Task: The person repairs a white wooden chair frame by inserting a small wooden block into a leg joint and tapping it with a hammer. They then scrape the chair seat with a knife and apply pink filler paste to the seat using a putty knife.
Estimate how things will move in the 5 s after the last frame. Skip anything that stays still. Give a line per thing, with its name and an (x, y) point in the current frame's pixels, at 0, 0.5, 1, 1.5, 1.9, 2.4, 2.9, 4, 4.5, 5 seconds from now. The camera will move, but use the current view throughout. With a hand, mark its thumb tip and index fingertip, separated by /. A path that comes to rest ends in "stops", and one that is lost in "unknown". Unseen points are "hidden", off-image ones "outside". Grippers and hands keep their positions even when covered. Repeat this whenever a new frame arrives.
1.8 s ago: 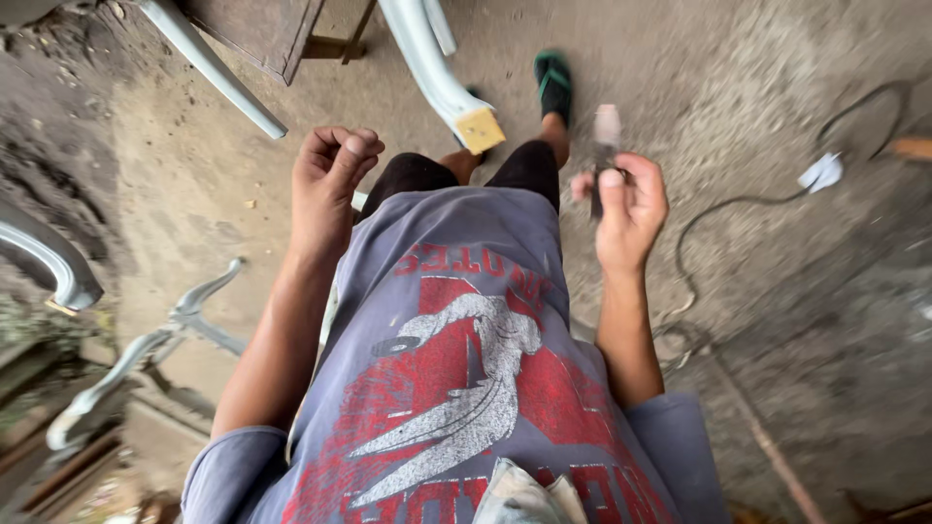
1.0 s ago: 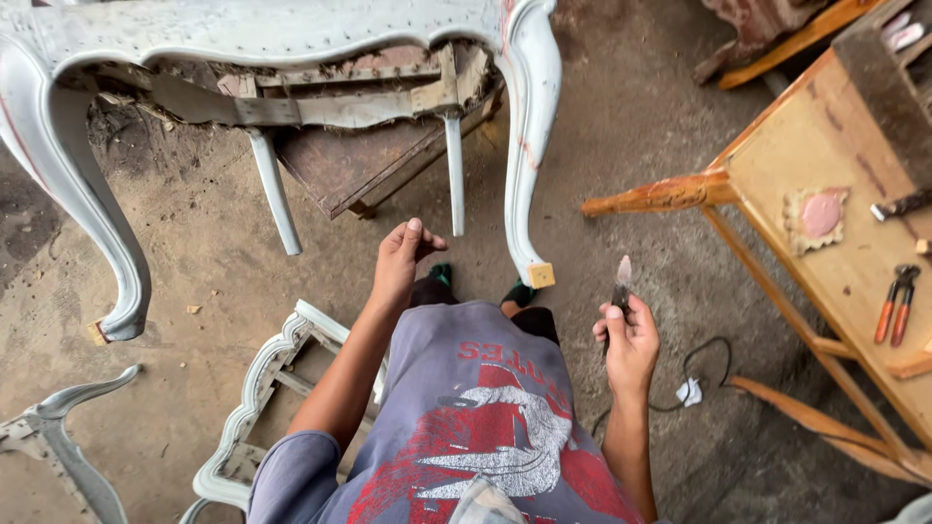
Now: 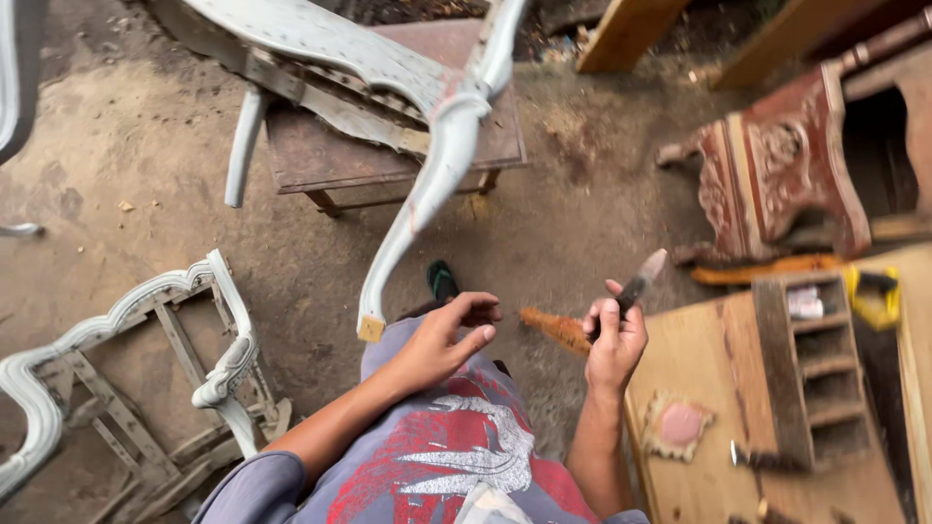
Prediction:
white wooden armchair frame: (342, 65) (342, 65) (342, 65) (342, 65) (342, 65) (379, 134) (369, 113) (348, 106) (320, 72) (298, 45)
black-handled knife: (635, 288) (621, 127) outside outside outside outside outside hidden hidden hidden
left hand: (489, 333)/(491, 303) (474, 246)/(474, 229) (518, 194)/(505, 186) (481, 157)/(451, 155) (479, 146)/(450, 145) (476, 146)/(449, 142) (473, 150)/(447, 143) (480, 130)/(444, 144) (478, 135)/(449, 138) (482, 133)/(439, 130)
right hand: (611, 302)/(611, 287) (586, 146)/(593, 142) (604, 11)/(597, 11) outside outside outside outside (540, 12)/(514, 5) (531, 23)/(524, 19) (525, 22)/(524, 22)

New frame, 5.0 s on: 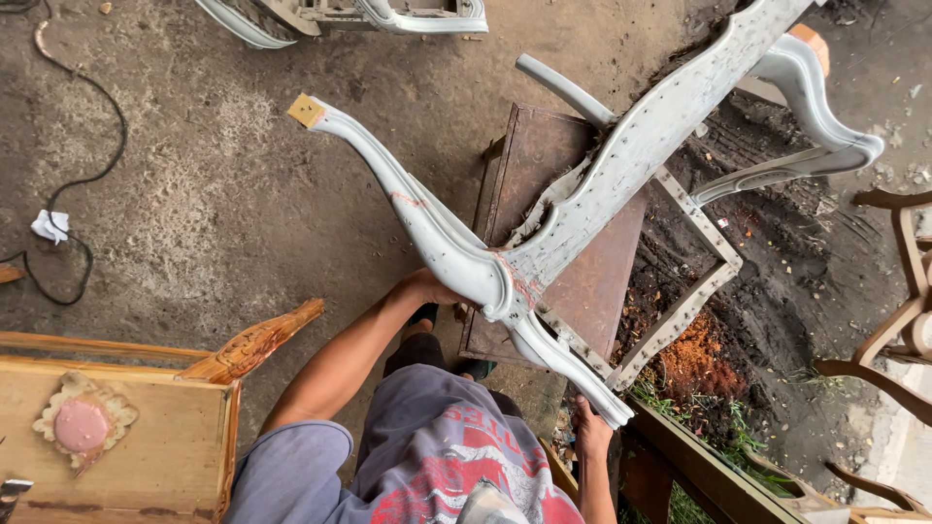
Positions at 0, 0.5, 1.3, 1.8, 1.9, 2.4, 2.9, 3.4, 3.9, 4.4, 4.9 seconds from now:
white wooden armchair frame: (626, 160) (619, 184) (622, 284) (621, 380) (606, 360) (630, 259) (620, 212) (621, 230) (603, 290) (601, 283) (640, 218)
black-handled knife: hidden hidden hidden (787, 498) (810, 474) (880, 380) (911, 317) (887, 342) outside (653, 508) (547, 365)
left hand: (480, 305)/(501, 264) (511, 330)/(532, 298) (579, 502)/(584, 430) (627, 402)/(597, 311) (644, 311)/(576, 261) (602, 281)/(582, 266) (605, 213)/(579, 217) (614, 222)/(585, 219) (498, 240)/(487, 195) (383, 347)/(400, 287) (372, 328)/(376, 299)
right hand: (578, 389)/(580, 388) (588, 404)/(602, 385) (636, 467)/(644, 443) (755, 490)/(754, 472) (781, 471)/(770, 457) (837, 371)/(834, 373) (844, 320)/(847, 335) (839, 346)/(844, 354) outside (626, 473)/(659, 465) (529, 340)/(568, 326)

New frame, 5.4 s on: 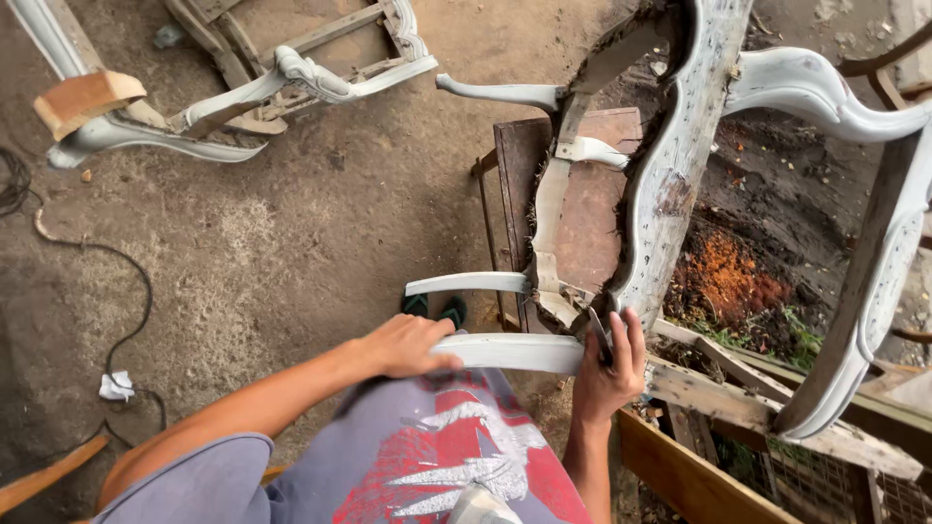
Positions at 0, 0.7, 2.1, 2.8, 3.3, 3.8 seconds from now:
white wooden armchair frame: (663, 196) (667, 193) (629, 226) (629, 207) (616, 206) (614, 196)
black-handled knife: (600, 335) (604, 329) (522, 313) (585, 309) (609, 286) (612, 280)
left hand: (460, 363)/(445, 337) (369, 351)/(372, 336) (713, 90)/(741, 57) (778, 77)/(771, 46) (783, 105)/(799, 65) (758, 102)/(818, 56)
right hand: (597, 326)/(618, 315) (596, 315)/(612, 310) (535, 284)/(568, 294) (601, 272)/(630, 305) (610, 267)/(659, 298) (609, 269)/(654, 300)

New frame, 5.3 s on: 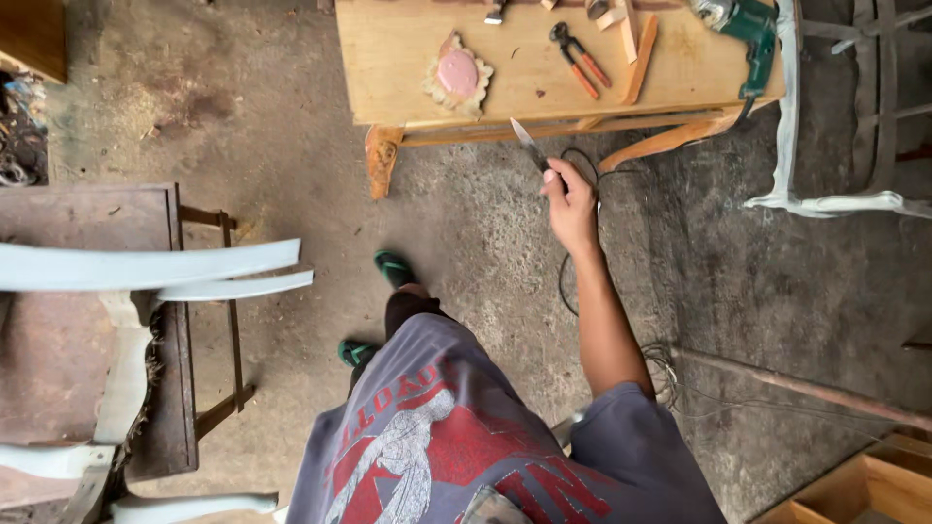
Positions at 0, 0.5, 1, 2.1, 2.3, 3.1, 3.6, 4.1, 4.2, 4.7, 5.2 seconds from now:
white wooden armchair frame: (116, 335) (116, 335) (116, 335) (116, 335) (116, 335) (12, 345) outside outside outside (36, 316) (45, 325)
black-handled knife: (534, 151) (510, 93) (529, 90) stops
orange-handled pincers: (578, 58) (578, 58) (595, 25) outside outside outside outside outside outside outside outside
right hand: (546, 175)/(545, 164) (531, 98)/(529, 81) (585, 31)/(592, 22) outside outside outside outside unknown

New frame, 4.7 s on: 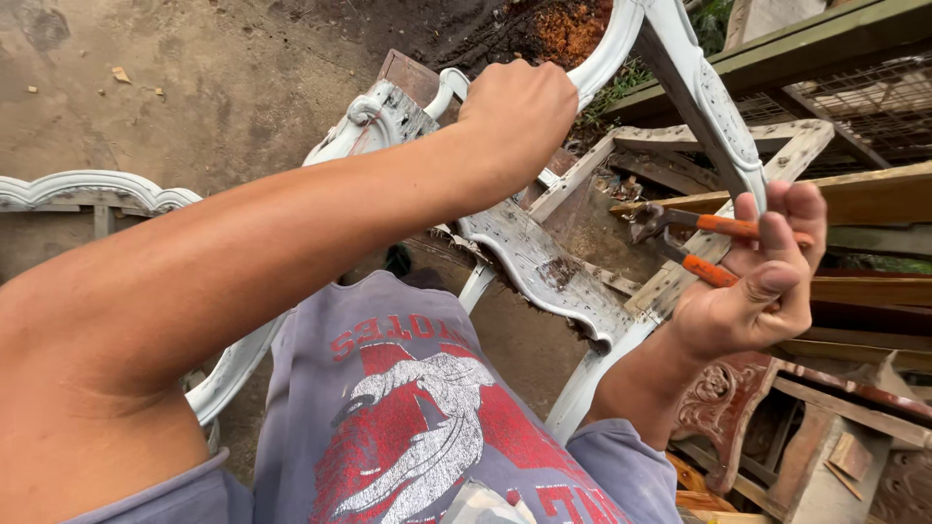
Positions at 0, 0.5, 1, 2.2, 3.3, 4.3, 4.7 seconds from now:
white wooden armchair frame: (532, 255) (520, 241) (493, 217) (490, 337) stops
orange-handled pincers: (699, 243) (611, 258) (629, 277) outside outside outside outside
small curved white-painted wood piece: hidden hidden hidden (494, 361) outside outside outside
left hand: (523, 128)/(527, 114) (534, 140)/(520, 79) (543, 149)/(513, 84) (511, 390)/(510, 332) outside outside/(547, 522) outside/(530, 514)
right hand: (796, 272)/(761, 210) (603, 238)/(602, 219) (510, 256)/(543, 211) (586, 521)/(594, 500) outside outside outside

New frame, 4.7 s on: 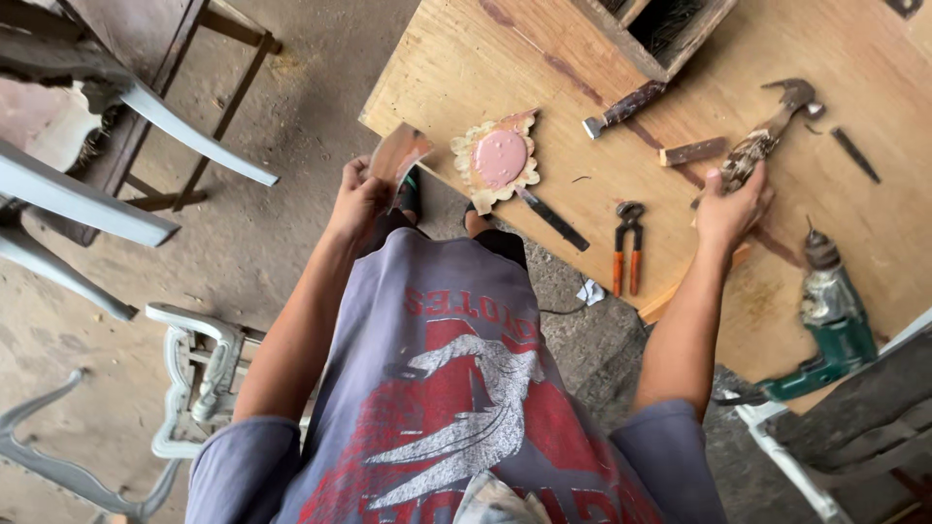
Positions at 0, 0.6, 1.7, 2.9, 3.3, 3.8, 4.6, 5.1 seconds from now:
wooden-handled claw hammer: (760, 141) (857, 157) (419, 121) (515, 14) stops
small curved white-painted wood piece: (398, 156) (369, 122) (352, 111) (382, 108) (371, 123) (348, 132) (353, 223) (224, 311)
left hand: (379, 184)/(374, 162) (357, 132)/(356, 135) (352, 116)/(355, 131) (380, 150)/(361, 103) (370, 166)/(364, 124) (348, 173)/(332, 142) (346, 262)/(349, 237) (174, 343)/(184, 318)
right hand: (712, 176)/(763, 163) (799, 168)/(837, 155) (391, 150)/(413, 113) (429, 96)/(430, 75) (390, 59)/(395, 39) (383, 92)/(386, 101) (365, 165)/(372, 178) (264, 292)/(263, 283)

